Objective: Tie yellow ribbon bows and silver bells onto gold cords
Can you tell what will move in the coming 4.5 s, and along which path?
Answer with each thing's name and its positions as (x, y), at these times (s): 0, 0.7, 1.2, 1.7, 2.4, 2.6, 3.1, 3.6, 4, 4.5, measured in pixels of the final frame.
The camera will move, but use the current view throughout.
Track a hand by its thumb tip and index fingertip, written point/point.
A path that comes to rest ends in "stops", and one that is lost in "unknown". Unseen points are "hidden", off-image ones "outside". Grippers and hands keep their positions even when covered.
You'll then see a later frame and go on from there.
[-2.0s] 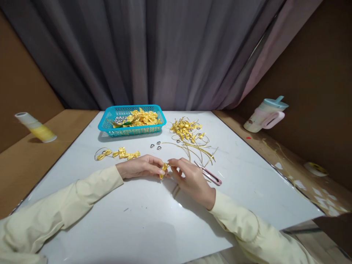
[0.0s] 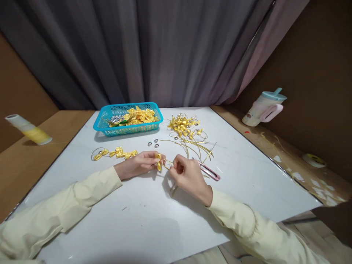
yellow ribbon bow with gold cord loop: (160, 162) (159, 161) (159, 161) (166, 158) (177, 120) hidden hidden hidden hidden hidden
short gold cord: hidden hidden hidden hidden (172, 165) (172, 165) (174, 165) (168, 165) (167, 153) (161, 156)
left hand: (160, 161)/(165, 159) (161, 161)/(165, 161) (161, 161)/(165, 162) (162, 161)/(168, 160) (163, 197)/(150, 201) (161, 200)/(159, 207) (161, 198)/(162, 202) (165, 167)/(164, 164) (159, 155)/(159, 165) (154, 150)/(157, 156)
right hand: (174, 168)/(175, 170) (177, 166)/(170, 164) (178, 165)/(171, 161) (184, 154)/(178, 149) (182, 116)/(179, 118) (176, 154)/(170, 158) (167, 167)/(171, 165) (157, 161)/(163, 161) (162, 150)/(166, 151) (147, 169)/(158, 174)

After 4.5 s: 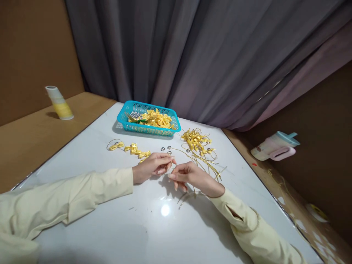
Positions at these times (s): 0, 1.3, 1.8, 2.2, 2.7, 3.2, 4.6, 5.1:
short gold cord: (181, 166) (213, 184) stops
long gold cord: hidden hidden hidden hidden hidden hidden (331, 173) (262, 112)
left hand: (175, 158)/(175, 165) (177, 177)/(181, 178) (179, 186)/(184, 190) (179, 184)/(182, 187) (178, 183)/(181, 186) (177, 184)/(182, 186) (189, 148)/(197, 153) (282, 164)/(266, 149)

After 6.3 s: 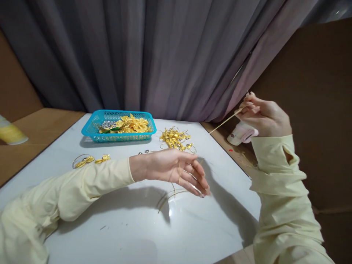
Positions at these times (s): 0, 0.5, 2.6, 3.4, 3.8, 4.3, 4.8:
long gold cord: (224, 122) (189, 160) stops
handful of silver bells: (108, 125) (108, 125) (109, 123) (109, 123) (107, 115) (145, 145) (145, 147)
left hand: (199, 156)/(204, 176) (164, 205)/(170, 196) (118, 122)/(115, 119) (120, 125)/(119, 122) (117, 118)/(114, 115) (153, 142)/(150, 146) (152, 145)/(151, 149)

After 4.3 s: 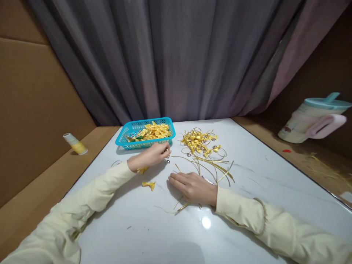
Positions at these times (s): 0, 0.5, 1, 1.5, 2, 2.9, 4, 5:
yellow ribbon bow: (149, 185) (149, 185) (149, 185) (149, 185) (149, 185) (149, 185) (165, 186) (167, 187)
left hand: (170, 148)/(167, 152) (171, 151)/(171, 154) (171, 150)/(170, 153) (173, 149)/(172, 151) (193, 153)/(191, 154) (157, 158)/(156, 158) (165, 185)/(163, 189) (156, 193)/(162, 196)
right hand: (180, 186)/(169, 181) (178, 187)/(169, 182) (178, 187)/(169, 181) (177, 188)/(169, 182) (176, 188)/(168, 182) (177, 187)/(168, 182) (172, 188)/(162, 180) (174, 188)/(163, 184)

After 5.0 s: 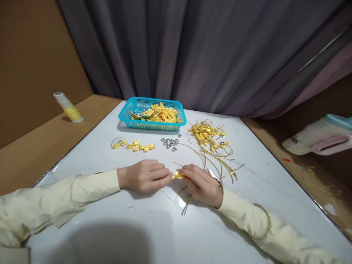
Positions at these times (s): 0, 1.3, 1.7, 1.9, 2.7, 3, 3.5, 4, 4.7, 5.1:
yellow ribbon bow: (176, 175) (174, 188) (175, 181) (179, 179) (178, 172) (176, 170) (176, 168) (173, 161) (173, 162) (172, 157)
left hand: (166, 180)/(171, 183) (170, 183)/(166, 195) (175, 191)/(176, 177) (173, 181)/(178, 178) (176, 173)/(177, 180) (174, 171)/(174, 176) (175, 168)/(173, 173) (174, 160)/(169, 165) (175, 160)/(171, 168) (173, 158)/(172, 166)
right hand: (186, 178)/(177, 173) (190, 193)/(179, 188) (188, 186)/(181, 181) (187, 181)/(183, 178) (187, 179)/(187, 173) (188, 171)/(185, 173) (182, 168)/(182, 178) (190, 155)/(183, 152) (178, 163)/(180, 172) (189, 156)/(183, 147)

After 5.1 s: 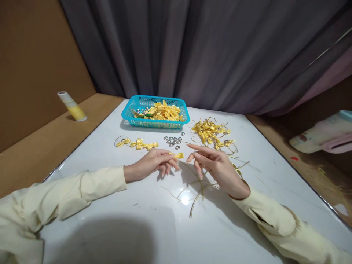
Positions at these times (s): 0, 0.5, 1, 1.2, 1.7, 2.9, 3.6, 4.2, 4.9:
yellow ribbon bow: (177, 155) (177, 158) (177, 158) (177, 158) (178, 160) (181, 162) (183, 166) (182, 163) (185, 164)
left hand: (177, 156)/(177, 165) (177, 157)/(174, 169) (177, 158)/(173, 167) (177, 158)/(174, 167) (178, 159)/(172, 167) (181, 164)/(176, 173) (175, 172)/(184, 170) (178, 164)/(179, 173) (185, 169)/(188, 177)
right hand: (194, 154)/(187, 145) (180, 166)/(185, 179) (184, 165)/(184, 176) (185, 166)/(184, 176) (184, 167)/(186, 178) (183, 168)/(182, 175) (185, 174)/(185, 181) (193, 159)/(192, 155) (184, 178)/(185, 167)

